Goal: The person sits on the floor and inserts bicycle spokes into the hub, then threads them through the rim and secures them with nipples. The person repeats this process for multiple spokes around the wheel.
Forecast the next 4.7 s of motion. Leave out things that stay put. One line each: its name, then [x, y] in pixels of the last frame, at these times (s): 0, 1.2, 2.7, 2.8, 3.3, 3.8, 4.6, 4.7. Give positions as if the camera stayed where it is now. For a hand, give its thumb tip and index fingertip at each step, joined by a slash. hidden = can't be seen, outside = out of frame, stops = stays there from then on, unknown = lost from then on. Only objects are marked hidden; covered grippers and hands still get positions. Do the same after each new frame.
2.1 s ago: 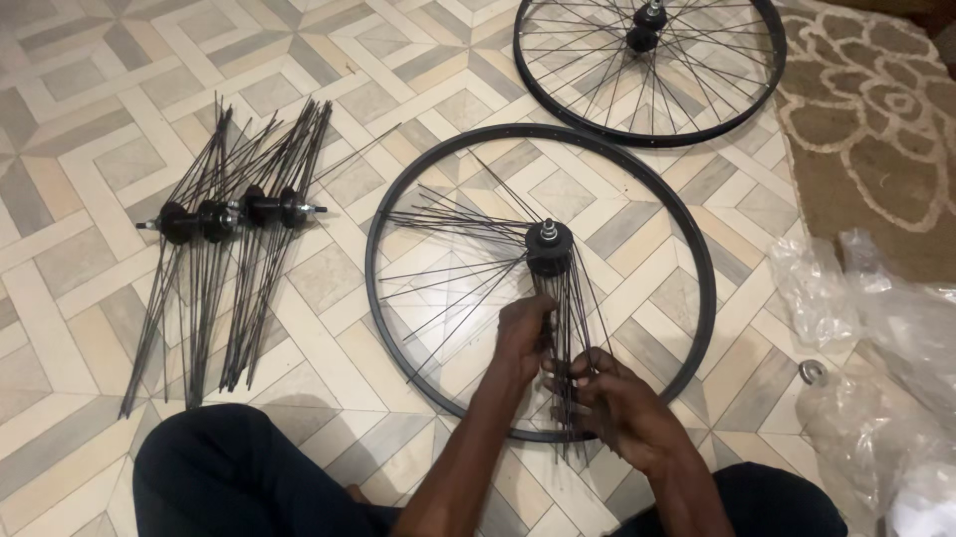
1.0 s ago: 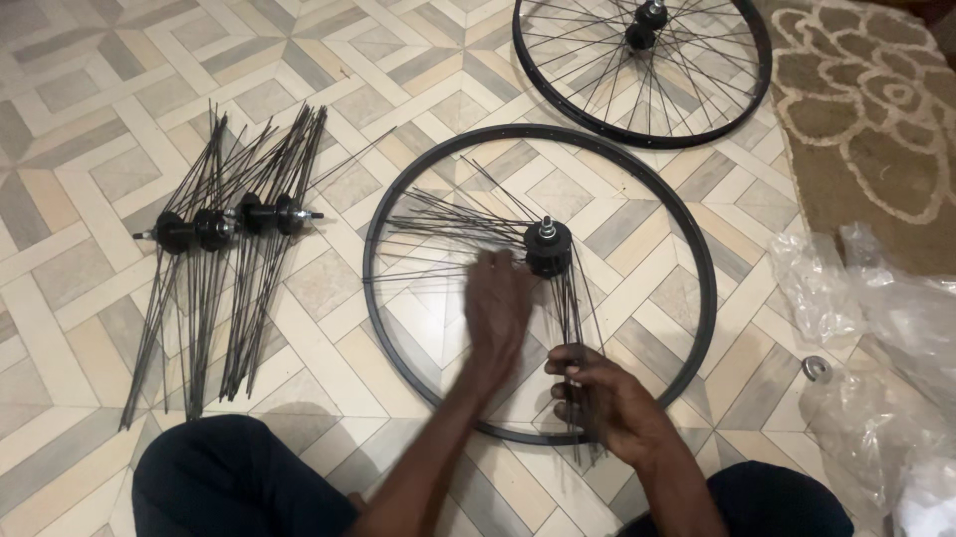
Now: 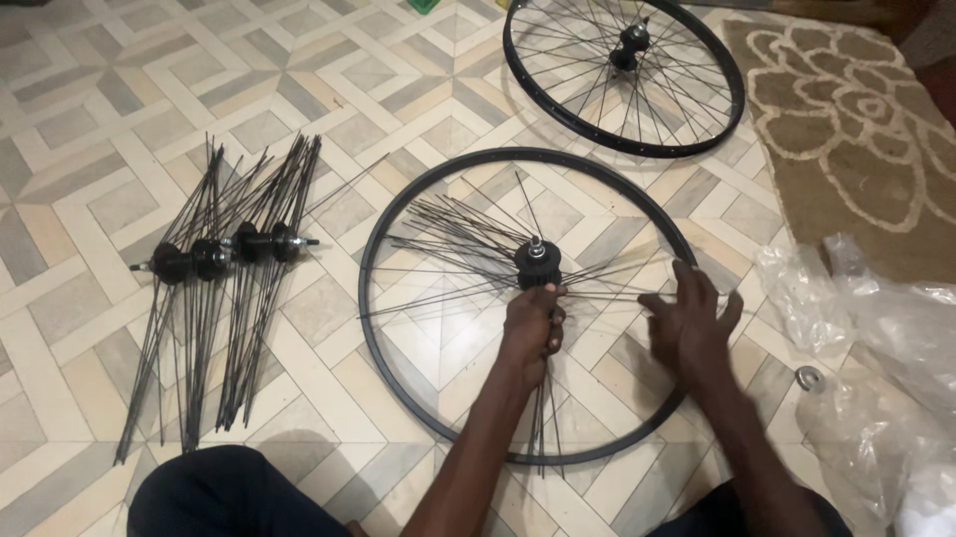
black bicycle rim: [532, 306] [532, 306] [529, 300] [529, 299] [544, 299] [530, 372] [500, 385] [497, 386]
black hub with loose spokes: [538, 264] [544, 268] [552, 265] [550, 265] [542, 270] [546, 272] [540, 318] [543, 319]
left hand: [553, 284]/[566, 293] [531, 292]/[526, 275] [614, 310]/[594, 331] [611, 309]/[588, 326] [594, 307]/[590, 315] [597, 315]/[600, 330] [614, 374]/[608, 381] [615, 373]/[605, 373]
right hand: [651, 326]/[645, 296] [588, 375]/[573, 380] [665, 391]/[702, 391] [653, 398]/[701, 392] [717, 340]/[734, 306] [739, 328]/[736, 305] [754, 362]/[728, 350] [771, 364]/[733, 354]

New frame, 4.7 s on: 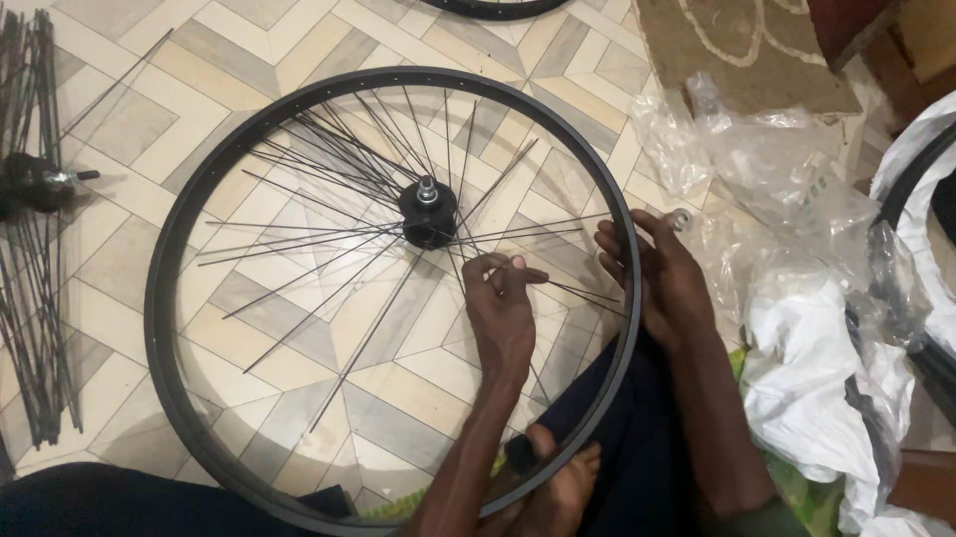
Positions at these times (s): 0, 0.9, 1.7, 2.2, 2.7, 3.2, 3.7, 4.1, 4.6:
black hub with loose spokes: [429, 215] [425, 212] [428, 209] [435, 210] [446, 210] stops
handful of silver spoke nipples: hidden hidden hidden [793, 458] [756, 431] [717, 401] [675, 370] [674, 364] [656, 360]
left hand: [516, 259]/[505, 261] [513, 257]/[504, 253] [506, 262]/[503, 257] [508, 264]/[509, 262] [520, 264]/[519, 266] [522, 263]/[523, 262] [523, 265]/[522, 264] [525, 264]/[520, 261] [628, 345]/[629, 318]
right hand: [662, 217]/[626, 214] [710, 468]/[712, 473] [709, 458]/[703, 460] [784, 435]/[767, 429] [661, 378]/[646, 362] [650, 363]/[656, 350] [646, 372]/[653, 361] [646, 361]/[652, 349] [631, 362]/[624, 355]

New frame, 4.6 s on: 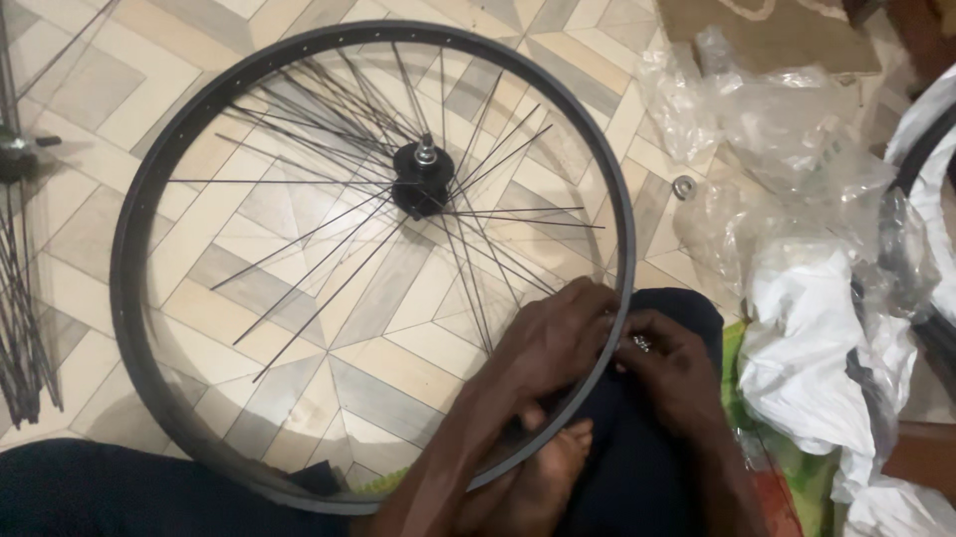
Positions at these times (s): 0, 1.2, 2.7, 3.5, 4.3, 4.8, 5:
left hand: [611, 328]/[615, 299] [593, 322]/[606, 256] [593, 325]/[606, 253] [569, 328]/[565, 333] [586, 281]/[587, 296] [584, 287]/[582, 307] [581, 290]/[579, 308]
right hand: [616, 344]/[610, 337] [609, 342]/[604, 333] [603, 342]/[602, 335] [612, 331]/[600, 338] [653, 335]/[648, 321] [622, 352]/[626, 345] [618, 347]/[627, 339]

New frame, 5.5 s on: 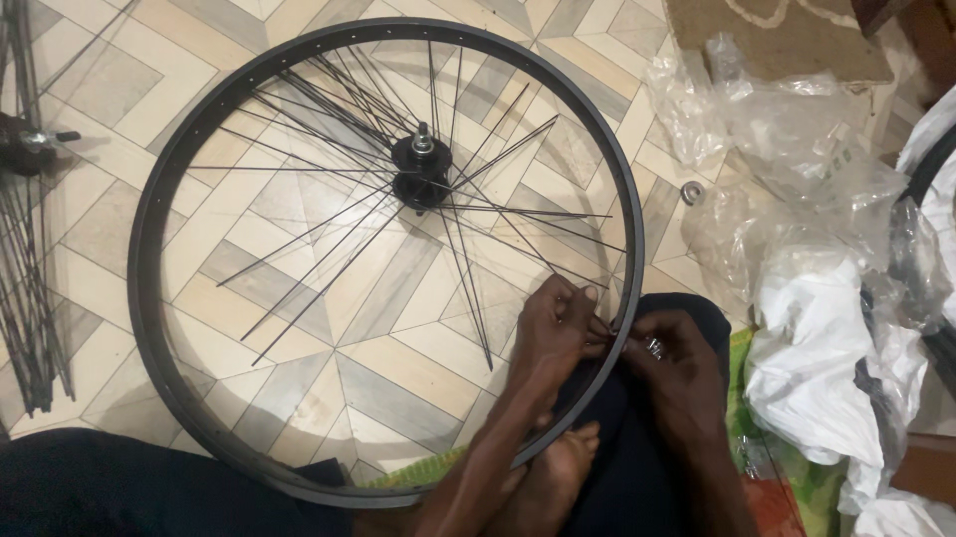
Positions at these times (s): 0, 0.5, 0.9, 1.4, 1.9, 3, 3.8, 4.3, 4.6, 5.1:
black bicycle rim: [385, 263] [389, 266] [393, 267] [389, 270] [398, 268] [404, 269] stops
handful of silver spoke nipples: [657, 349] [640, 348] [639, 348] [640, 361] [643, 359] [641, 356] hidden hidden hidden hidden
left hand: [594, 287]/[589, 307] [605, 311]/[611, 297] [605, 315]/[613, 264] [612, 325]/[625, 253] [609, 321]/[615, 260] [612, 314]/[620, 251] [487, 251]/[438, 222] [517, 272]/[490, 234] [550, 230]/[507, 207] [431, 188]/[447, 159]
right hand: [626, 343]/[638, 332] [617, 347]/[615, 336] [616, 346]/[616, 335] [615, 349]/[613, 338] [621, 349]/[622, 335] [620, 343]/[616, 333] [587, 359]/[591, 352] [587, 360]/[591, 350] [586, 357]/[592, 347] [628, 339]/[612, 330]

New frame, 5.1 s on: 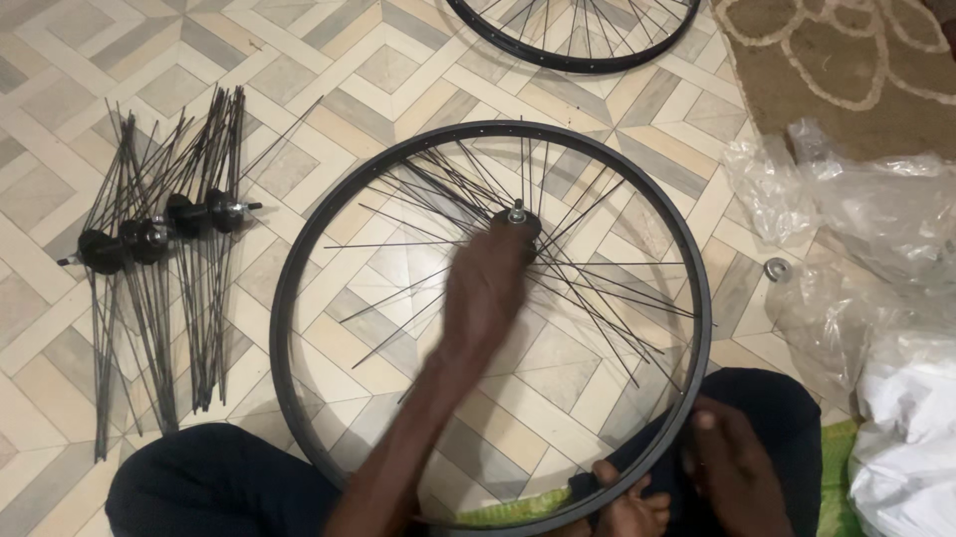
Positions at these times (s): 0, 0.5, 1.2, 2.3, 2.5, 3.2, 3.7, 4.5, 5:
black bicycle rim: [490, 328] [493, 328] [494, 329] [490, 322] [487, 305] [465, 318] stops
black hub with loose spokes: [517, 236] [516, 239] [516, 239] [510, 247] [505, 251] [517, 245] [512, 242] [516, 256] [515, 255]
handful of silver spoke nipples: hidden hidden [741, 451] hidden hidden [746, 449] hidden hidden [707, 444]
left hand: [514, 258]/[529, 235] [483, 230]/[492, 212] [495, 258]/[497, 273] [604, 375]/[608, 394] [631, 365]/[633, 380] [649, 350]/[655, 366] [653, 342]/[654, 358] [670, 374]/[665, 382] [671, 370]/[664, 381]
right hand: [704, 416]/[687, 405] [697, 412]/[669, 418] [764, 437]/[744, 423] [699, 412]/[684, 415] [708, 372]/[696, 376] [758, 417]/[748, 404] [738, 410]/[733, 397] [706, 412]/[707, 400] [714, 386]/[691, 388]

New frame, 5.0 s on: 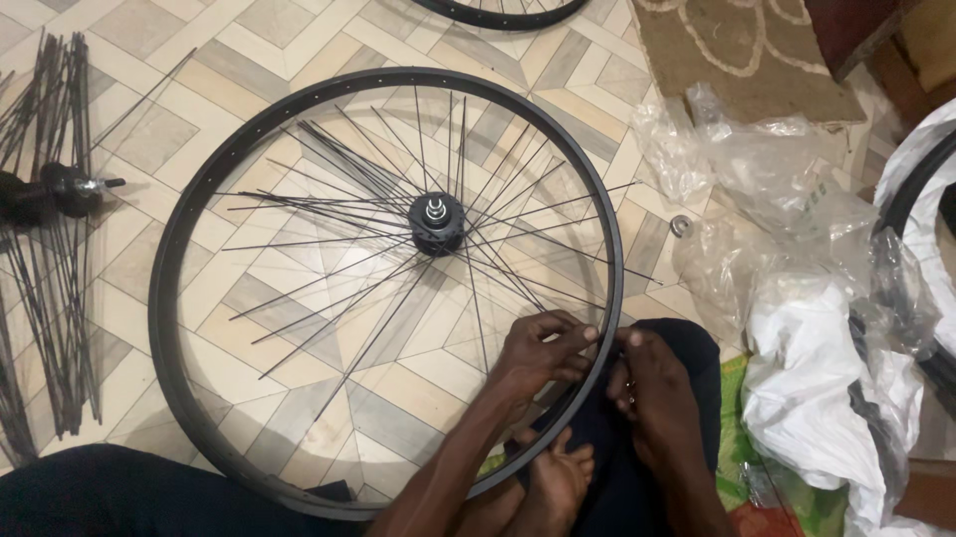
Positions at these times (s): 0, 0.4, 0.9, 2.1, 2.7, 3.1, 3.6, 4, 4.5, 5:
black bicycle rim: [385, 292] [384, 294] [387, 294] [400, 297] [402, 294] [400, 291] [400, 293] [400, 292] [402, 294] [419, 298]
handful of silver spoke nipples: [629, 395] [624, 384] [629, 381] hidden [654, 416] [646, 412] [636, 406] [628, 402] [619, 408] [610, 413]
left hand: [595, 329]/[589, 341] [594, 328]/[589, 337] [589, 319]/[589, 345] [585, 324]/[586, 329] [594, 333]/[577, 333] [603, 356]/[593, 356] [603, 356]/[589, 354] [602, 356]/[588, 353] [602, 353]/[592, 355] [490, 292]/[473, 268]
right hand: [634, 340]/[613, 344] [631, 337]/[611, 341] [627, 342]/[618, 342] [653, 342]/[644, 322] [654, 376]/[649, 369] [635, 390]/[632, 381] [627, 392]/[624, 382] [656, 374]/[623, 375] [634, 374]/[626, 365] [620, 368]/[598, 382]

